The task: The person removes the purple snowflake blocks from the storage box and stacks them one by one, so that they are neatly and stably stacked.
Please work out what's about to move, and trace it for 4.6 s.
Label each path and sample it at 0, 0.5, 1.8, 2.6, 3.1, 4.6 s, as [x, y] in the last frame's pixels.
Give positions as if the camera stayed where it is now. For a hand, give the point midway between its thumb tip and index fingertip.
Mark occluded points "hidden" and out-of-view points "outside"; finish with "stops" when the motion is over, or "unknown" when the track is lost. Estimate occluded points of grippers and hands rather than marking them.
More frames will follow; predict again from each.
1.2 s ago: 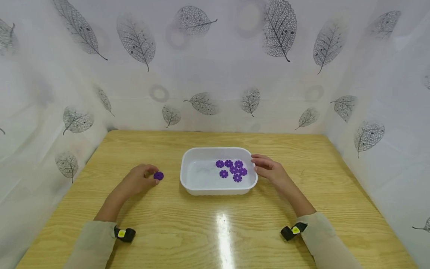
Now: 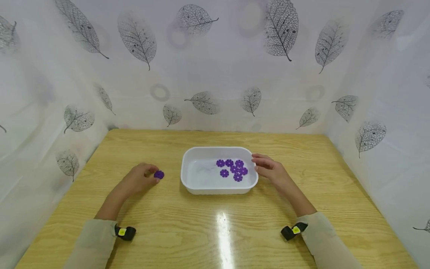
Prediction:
left hand: [158, 175] [162, 165] [220, 165] [226, 175] stops

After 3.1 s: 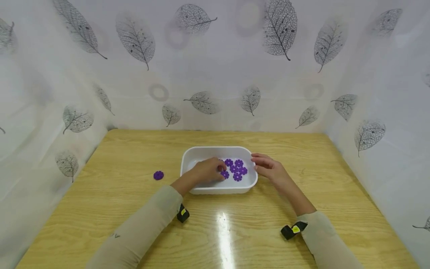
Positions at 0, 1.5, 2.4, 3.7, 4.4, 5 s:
purple snowflake block: [225, 175] [227, 171] [208, 163] [159, 167] [157, 173] [158, 174]
left hand: [225, 176] [228, 175] [209, 165] [159, 168] [157, 174] [158, 175]

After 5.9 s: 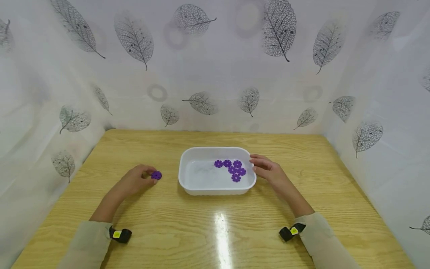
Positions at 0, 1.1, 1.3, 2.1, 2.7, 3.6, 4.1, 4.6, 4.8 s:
left hand: [156, 176] [172, 163] [183, 161] [214, 159] [220, 164] [218, 169] stops

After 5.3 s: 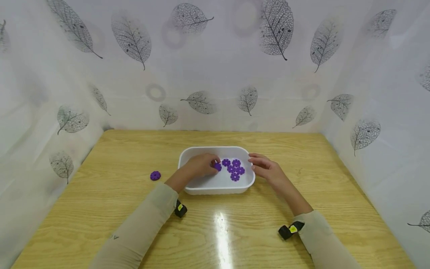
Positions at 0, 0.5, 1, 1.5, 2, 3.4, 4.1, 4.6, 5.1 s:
purple snowflake block: [218, 167] [221, 162] [216, 156] [203, 155] [183, 161] [154, 173] stops
left hand: [218, 169] [221, 164] [218, 158] [204, 157] [184, 163] [154, 173] stops

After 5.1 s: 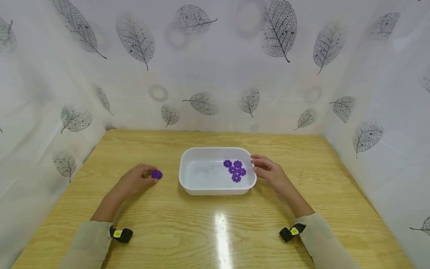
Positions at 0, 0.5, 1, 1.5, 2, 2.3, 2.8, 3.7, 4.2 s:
left hand: [157, 175] [158, 170] [185, 160] [217, 162] [234, 171] [237, 176] [236, 179] stops

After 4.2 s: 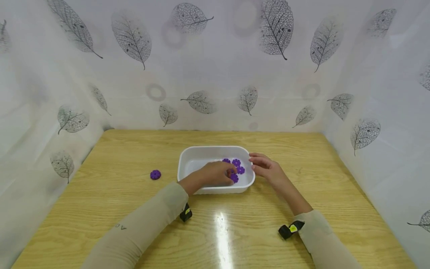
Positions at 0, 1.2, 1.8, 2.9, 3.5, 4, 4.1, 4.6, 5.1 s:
purple snowflake block: [234, 178] [228, 165] [208, 168] [162, 166] [155, 172] stops
left hand: [235, 180] [228, 167] [208, 171] [162, 167] [154, 173] stops

